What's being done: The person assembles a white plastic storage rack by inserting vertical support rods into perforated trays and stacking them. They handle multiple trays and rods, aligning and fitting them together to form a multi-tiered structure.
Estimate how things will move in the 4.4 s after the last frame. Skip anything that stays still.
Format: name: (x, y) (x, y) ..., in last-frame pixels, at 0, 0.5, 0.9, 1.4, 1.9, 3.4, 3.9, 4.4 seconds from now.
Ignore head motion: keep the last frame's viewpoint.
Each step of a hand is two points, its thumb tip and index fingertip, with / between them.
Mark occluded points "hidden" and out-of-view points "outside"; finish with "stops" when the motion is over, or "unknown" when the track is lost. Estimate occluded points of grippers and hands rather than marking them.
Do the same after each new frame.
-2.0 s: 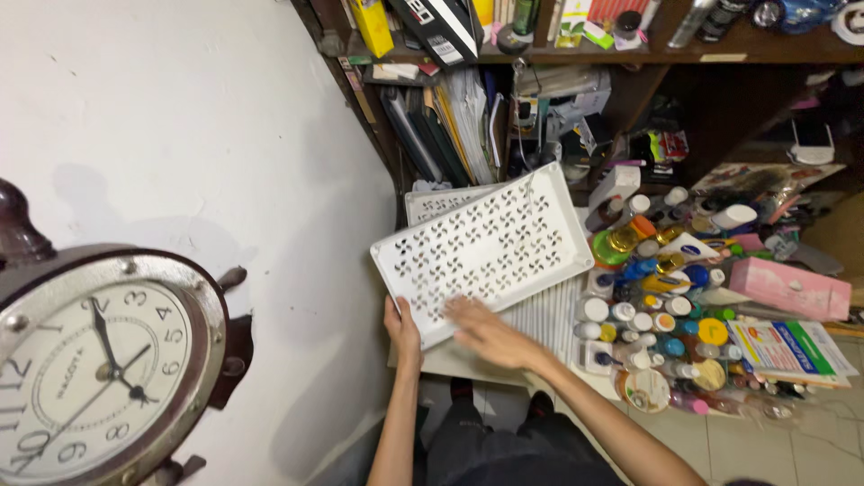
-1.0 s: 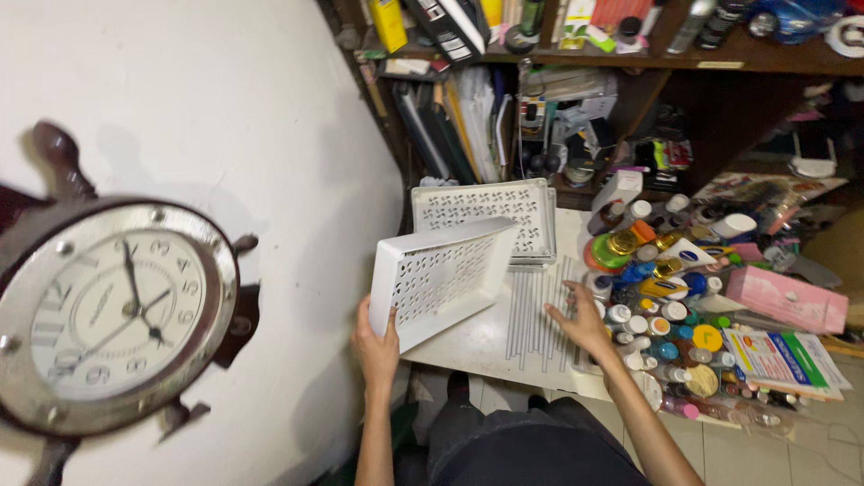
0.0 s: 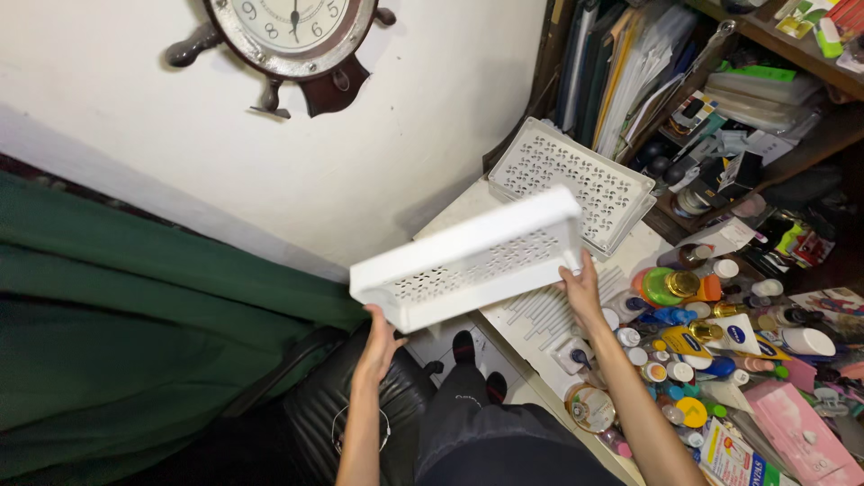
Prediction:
white perforated plastic tray: (468, 261) (501, 263) (519, 243) (554, 223) (476, 232) (472, 251) stops
left hand: (366, 305)/(387, 298) (376, 291)/(430, 286) (436, 265)/(436, 251) (444, 233)/(456, 225) (388, 230)/(401, 228) (416, 318)/(404, 320) (440, 329)/(427, 323) (449, 321)/(437, 316)
right hand: (562, 267)/(576, 245) (600, 242)/(597, 221) (608, 251)/(656, 230) (464, 294)/(458, 283) (547, 272)/(554, 266) (544, 321)/(535, 303) (527, 296)/(523, 293) (516, 301)/(506, 294)

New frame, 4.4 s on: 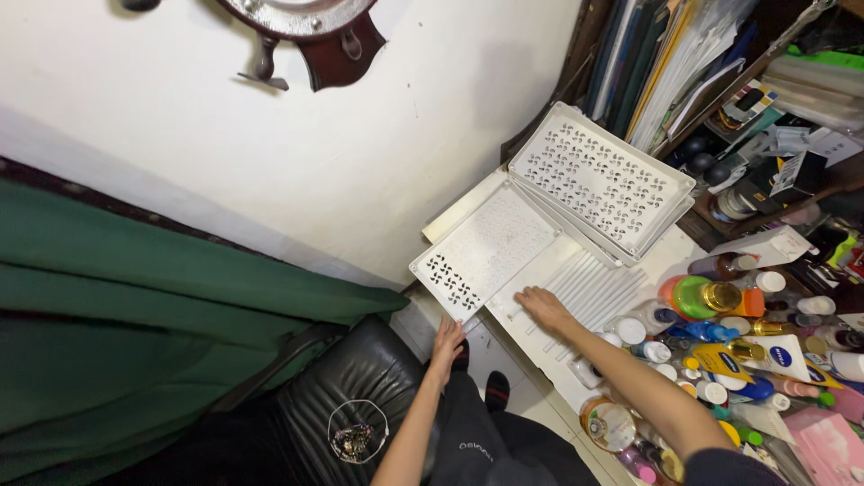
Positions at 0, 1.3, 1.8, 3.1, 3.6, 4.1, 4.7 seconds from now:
white plastic support rod: (547, 286) (588, 209) (584, 208) (579, 218) stops
white plastic support rod: hidden hidden hidden (556, 294) (544, 287) (536, 291) (489, 305)
left hand: (458, 324)/(444, 316) (496, 303)/(504, 283) (495, 303)/(507, 278) (452, 323)/(438, 311) (459, 323)/(442, 309) (486, 324)/(491, 329) (449, 326)/(449, 317)
right hand: (530, 307)/(520, 299) (590, 213)/(589, 207) (580, 217)/(575, 213) (534, 317)/(531, 315) (555, 311)/(535, 295) (576, 262)/(574, 260) (495, 306)/(488, 301)

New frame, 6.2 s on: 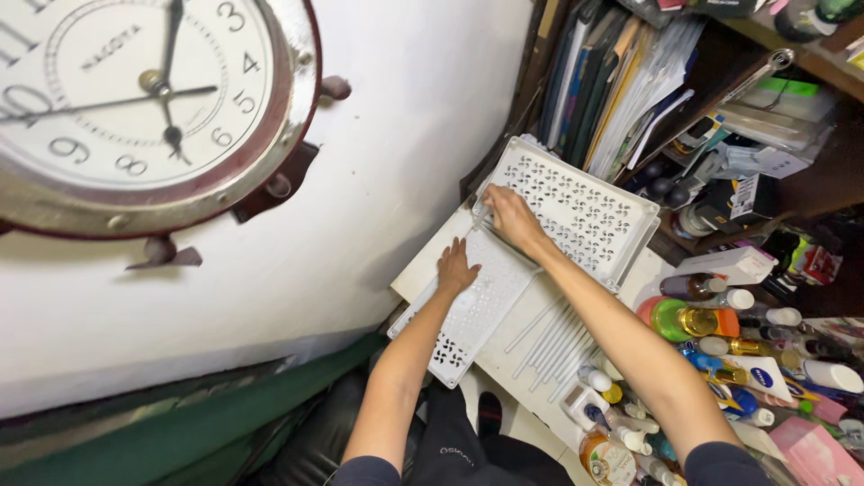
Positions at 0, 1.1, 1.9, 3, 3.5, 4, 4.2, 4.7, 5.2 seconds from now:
white perforated plastic tray: (463, 300) (473, 302) (459, 317) (459, 317) (463, 317) (460, 310) stops
white plastic support rod: (482, 212) (482, 192) (472, 220) stops
white plastic support rod: hidden hidden (542, 336) (524, 357) (403, 340) (379, 336) stops
left hand: (478, 268)/(460, 239) (453, 283)/(457, 245) (433, 374)/(420, 367) (438, 366)/(418, 353) (420, 338)/(397, 328) (419, 329)/(396, 317) stops
right hand: (497, 207)/(488, 197) (480, 194)/(481, 200) (534, 348)/(527, 341) (540, 343)/(537, 338) (413, 333)/(408, 321) (386, 327)/(377, 320) (385, 324)/(376, 317) (388, 327)/(378, 324) (395, 327)/(386, 326)

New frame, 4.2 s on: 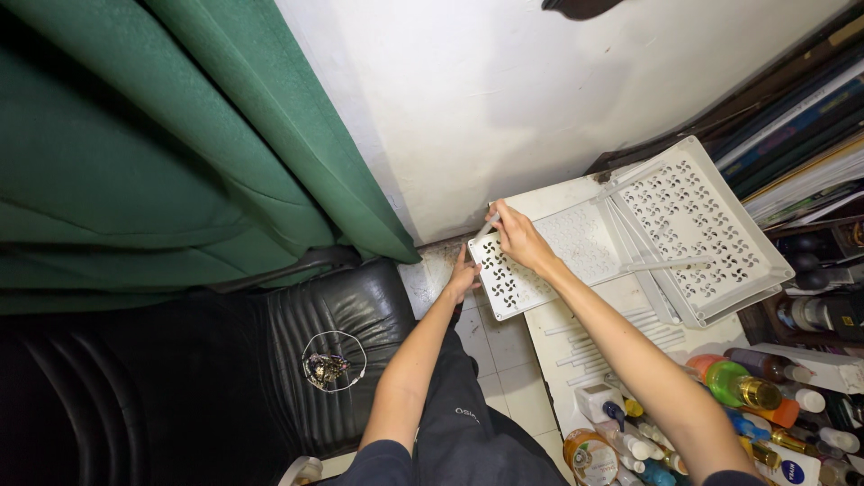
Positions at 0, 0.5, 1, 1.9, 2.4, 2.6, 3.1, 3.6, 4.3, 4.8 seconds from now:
white plastic support rod: (667, 263) (667, 263) (667, 263) (667, 263) (667, 263) (667, 263) (667, 263) (667, 263) (690, 257) (691, 257)
white plastic support rod: (629, 181) (629, 181) (629, 181) (629, 181) (629, 181) (629, 181) (629, 181) (629, 181) (649, 172) (650, 174)
white plastic support rod: (486, 228) (486, 227) (490, 229) (481, 226) (480, 228) (478, 230) (486, 231) (491, 226) (503, 222) (505, 225)
left hand: (480, 266)/(463, 247) (481, 266)/(467, 247) (482, 264)/(468, 244) (480, 258)/(469, 235) (481, 260)/(469, 236) (481, 259)/(468, 236) (486, 264)/(476, 247) (490, 267)/(481, 249) (493, 266)/(476, 249) (496, 270)/(484, 252)
right hand: (496, 222)/(494, 210) (497, 226)/(493, 218) (503, 230)/(498, 223) (504, 234)/(488, 215) (497, 236)/(483, 217) (491, 233)/(484, 218) (499, 223)/(499, 218) (496, 218)/(497, 206) (501, 191)/(504, 223) (505, 198)/(507, 228)

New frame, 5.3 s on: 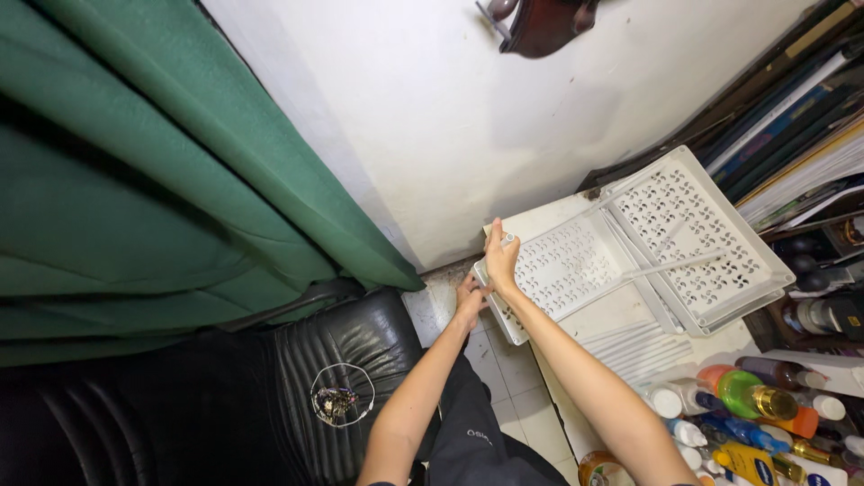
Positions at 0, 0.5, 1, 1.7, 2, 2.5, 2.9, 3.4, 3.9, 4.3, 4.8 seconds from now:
white perforated plastic tray: (556, 274) (553, 278) (544, 282) (549, 285) (549, 285) (549, 282) (551, 284) (547, 283) (544, 283) (532, 296) (603, 262)
white plastic support rod: (679, 262) (667, 286) (667, 286) (667, 286) (667, 286) (691, 281) (696, 279) (690, 282) (681, 281) (669, 273) (800, 246)
white plastic support rod: (629, 188) (625, 203) (625, 203) (625, 203) (625, 203) (641, 203) (639, 210) (632, 212) (629, 211) (608, 215) (751, 124)
white plastic support rod: (497, 250) (480, 254) (465, 256) (465, 256) (465, 256) (500, 214) (517, 204) (516, 203) (512, 205) (494, 205) (533, 146)
white plastic support rod: hidden hidden (588, 338) (593, 351) (602, 353) (586, 328) (595, 308) (588, 315) (581, 324) (578, 326) (643, 307)
left hand: (490, 286)/(478, 268) (482, 285)/(474, 266) (478, 285)/(465, 269) (463, 321)/(464, 321) (468, 322)/(467, 324) (500, 317)/(492, 311) (513, 318)/(499, 309) (512, 318)/(497, 301) (508, 317)/(490, 299) (494, 325)/(490, 304) (536, 308)/(531, 275)
right hand: (495, 219)/(491, 248) (471, 246)/(482, 245) (579, 349)/(577, 332) (567, 363)/(562, 354) (598, 352)/(601, 347) (617, 309)/(617, 307) (630, 283)/(627, 284) (618, 292)/(613, 293) (609, 308)/(600, 308) (604, 309)/(592, 306) (653, 292)/(636, 306)

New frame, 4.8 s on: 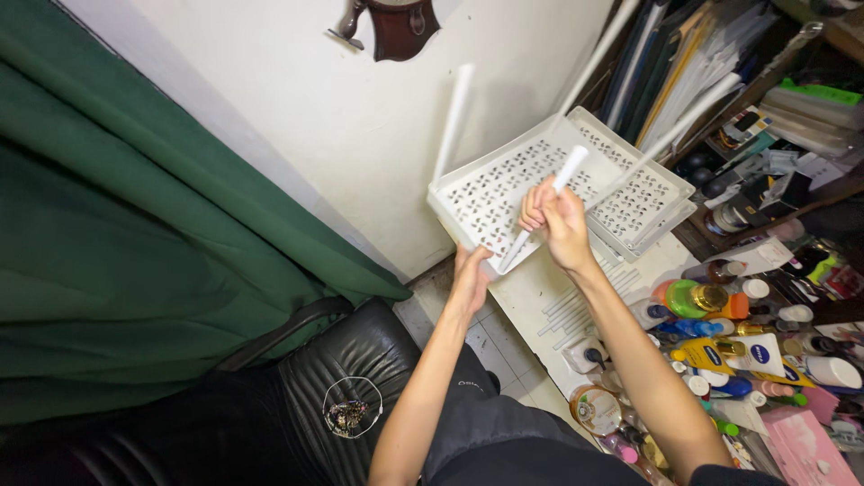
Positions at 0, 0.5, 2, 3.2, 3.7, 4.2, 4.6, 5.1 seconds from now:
white perforated plastic tray: (520, 192) (527, 193) (508, 202) (472, 226) (484, 214) (484, 204) (489, 202) (478, 202)
white plastic support rod: (668, 138) (665, 144) (615, 117) (536, 251) (541, 243) (537, 246) (546, 240) (573, 227)
white plastic support rod: (597, 57) (596, 67) (531, 73) hidden hidden hidden hidden (573, 149)
white plastic support rod: (451, 126) (467, 121) (480, 123) (572, 192) (582, 200) (585, 192) (596, 184) (496, 143)
white plastic support rod: (544, 207) (568, 214) (618, 191) (539, 293) (543, 289) (539, 282) (553, 283) (535, 250)
left hand: (489, 252)/(480, 229) (507, 248)/(498, 226) (524, 245)/(488, 220) (491, 231)/(462, 190) (503, 203)/(489, 152) (506, 194)/(490, 142) (509, 190)/(496, 139) (449, 194)/(442, 172)
right hand: (545, 191)/(540, 208) (560, 184)/(566, 222) (574, 208)/(581, 244) (519, 189)/(531, 187) (525, 182)/(538, 186) (517, 173)/(533, 175) (523, 165)/(534, 164) (639, 123)/(639, 114)

